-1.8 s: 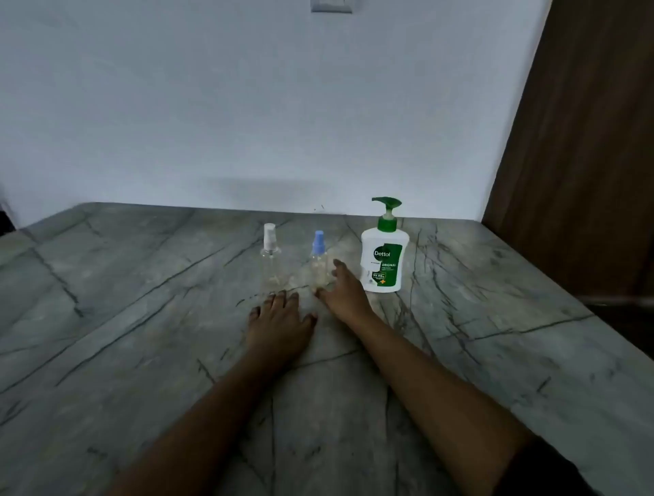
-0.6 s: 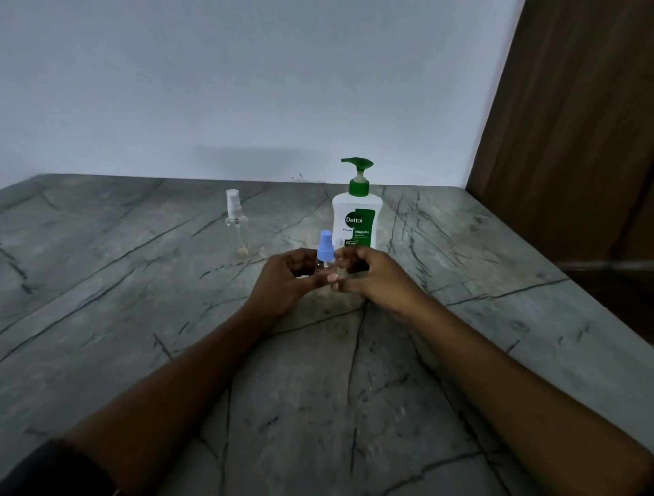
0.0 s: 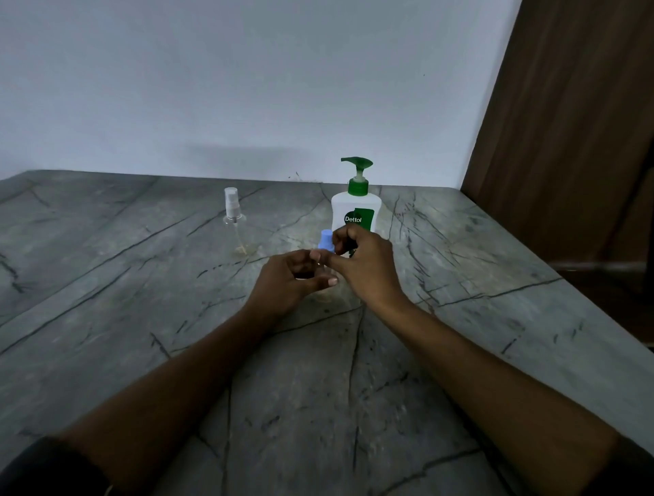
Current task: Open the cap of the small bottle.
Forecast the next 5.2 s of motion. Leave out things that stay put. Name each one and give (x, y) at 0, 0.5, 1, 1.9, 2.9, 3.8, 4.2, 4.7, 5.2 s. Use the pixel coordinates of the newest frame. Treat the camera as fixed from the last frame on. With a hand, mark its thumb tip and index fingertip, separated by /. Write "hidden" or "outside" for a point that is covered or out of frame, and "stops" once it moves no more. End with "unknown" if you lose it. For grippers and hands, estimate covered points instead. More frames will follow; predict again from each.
blue spray cap with tube: (326, 241) (325, 244) (325, 245) (326, 241) (326, 241) (327, 240) (327, 231) (360, 172) (410, 257)
right hand: (312, 251)/(332, 244) (330, 253)/(328, 220) (324, 258)/(323, 239) (320, 255)/(339, 225) (317, 259)/(323, 229) (315, 255)/(334, 234) (319, 249)/(325, 224) (348, 188)/(358, 169) (402, 265)/(411, 268)

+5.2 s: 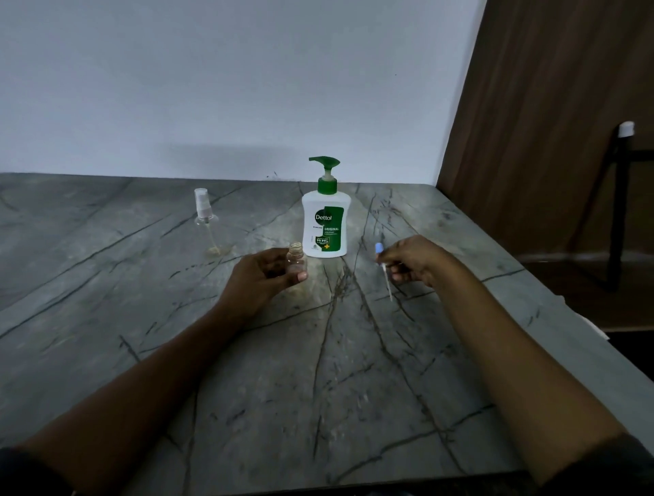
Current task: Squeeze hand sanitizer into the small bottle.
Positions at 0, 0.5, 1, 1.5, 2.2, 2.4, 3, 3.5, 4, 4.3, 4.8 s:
small clear plastic bottle: (296, 266) (294, 264) (292, 262) (290, 263) (263, 247) (263, 246) (269, 226) (276, 219) (289, 218) stops
blue spray cap with tube: (380, 253) (385, 263) (391, 268) (393, 266) hidden hidden hidden hidden hidden hidden hidden
white and green Dettol pump bottle: (325, 220) (325, 220) (325, 220) (325, 220) (322, 218) (321, 221) (331, 272) (325, 256) (324, 251) (321, 251) (316, 244)
left hand: (305, 278)/(303, 253) (305, 276)/(299, 253) (303, 273)/(299, 252) (301, 273)/(296, 251) (280, 247)/(267, 232) (278, 245)/(265, 229) (286, 231)/(271, 205) (297, 228)/(279, 187) (312, 227)/(298, 183) (315, 226)/(299, 181) (314, 230)/(302, 189)
right hand: (372, 261)/(381, 263) (373, 265)/(393, 275) (380, 251)/(400, 267) (404, 241)/(406, 261) (316, 222)/(318, 206) (316, 226)/(320, 208) (328, 282)/(327, 248) (354, 203)/(344, 184) (339, 214)/(333, 194) (334, 218)/(328, 197) (334, 220)/(333, 199)

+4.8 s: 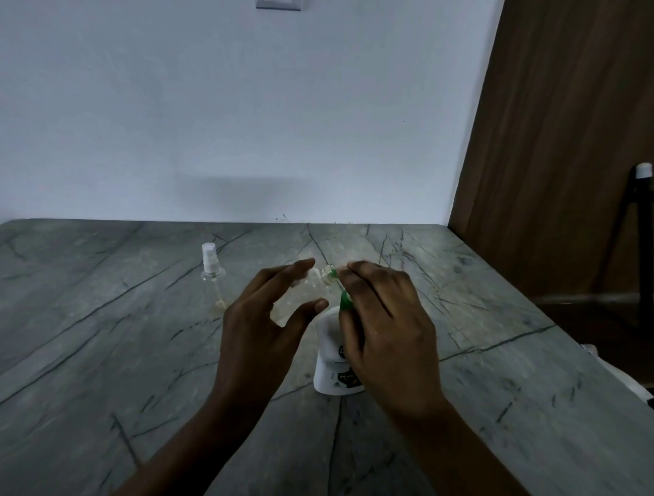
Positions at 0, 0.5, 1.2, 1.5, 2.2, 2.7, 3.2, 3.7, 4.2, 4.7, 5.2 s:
small clear plastic bottle: (301, 292) (303, 303) (303, 295) (305, 301) (304, 294) (305, 305) (305, 296) (307, 306) (306, 295) (307, 303) (305, 296)
left hand: (327, 304)/(314, 257) (327, 312)/(316, 269) (328, 303)/(316, 260) (323, 308)/(317, 269) (323, 302)/(315, 260) (325, 312)/(320, 272) (326, 302)/(317, 262) (324, 310)/(318, 273) (324, 302)/(315, 262) (323, 309)/(317, 271) (326, 303)/(317, 263)

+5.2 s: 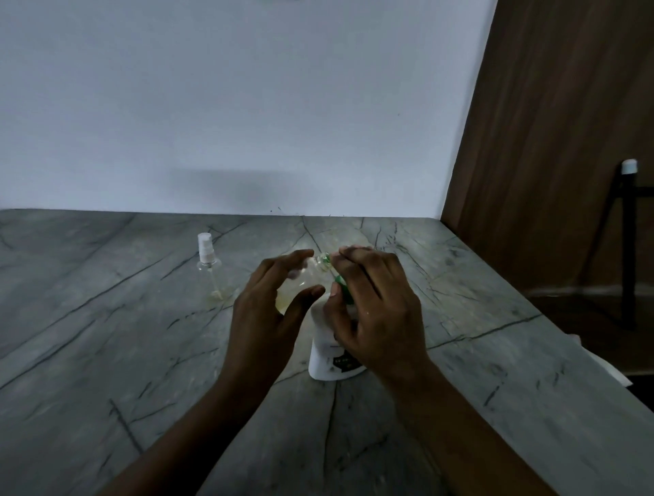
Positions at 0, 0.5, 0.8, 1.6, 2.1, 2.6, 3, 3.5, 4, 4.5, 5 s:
right hand: (339, 274)/(341, 251) (336, 279)/(339, 250) (340, 281)/(339, 263) (341, 271)/(339, 251) (337, 280)/(338, 265) (344, 274)/(340, 253) (338, 279)/(339, 265) (341, 277)/(339, 255) (340, 273)/(338, 255) (339, 280)/(339, 266) (343, 271)/(338, 250)

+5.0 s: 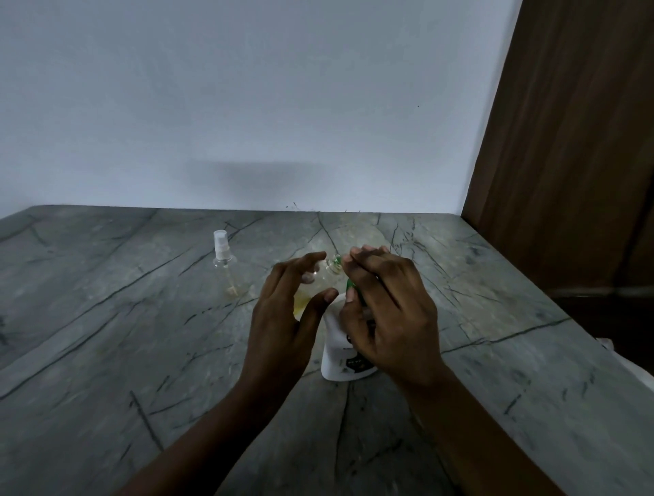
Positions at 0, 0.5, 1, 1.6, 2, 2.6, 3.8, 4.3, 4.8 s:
right hand: (356, 274)/(351, 251) (353, 282)/(354, 266) (357, 274)/(354, 253) (352, 279)/(353, 263) (350, 280)/(351, 262) (351, 276)/(351, 256) (350, 278)/(351, 258) (347, 285)/(350, 268) (350, 278)/(352, 252)

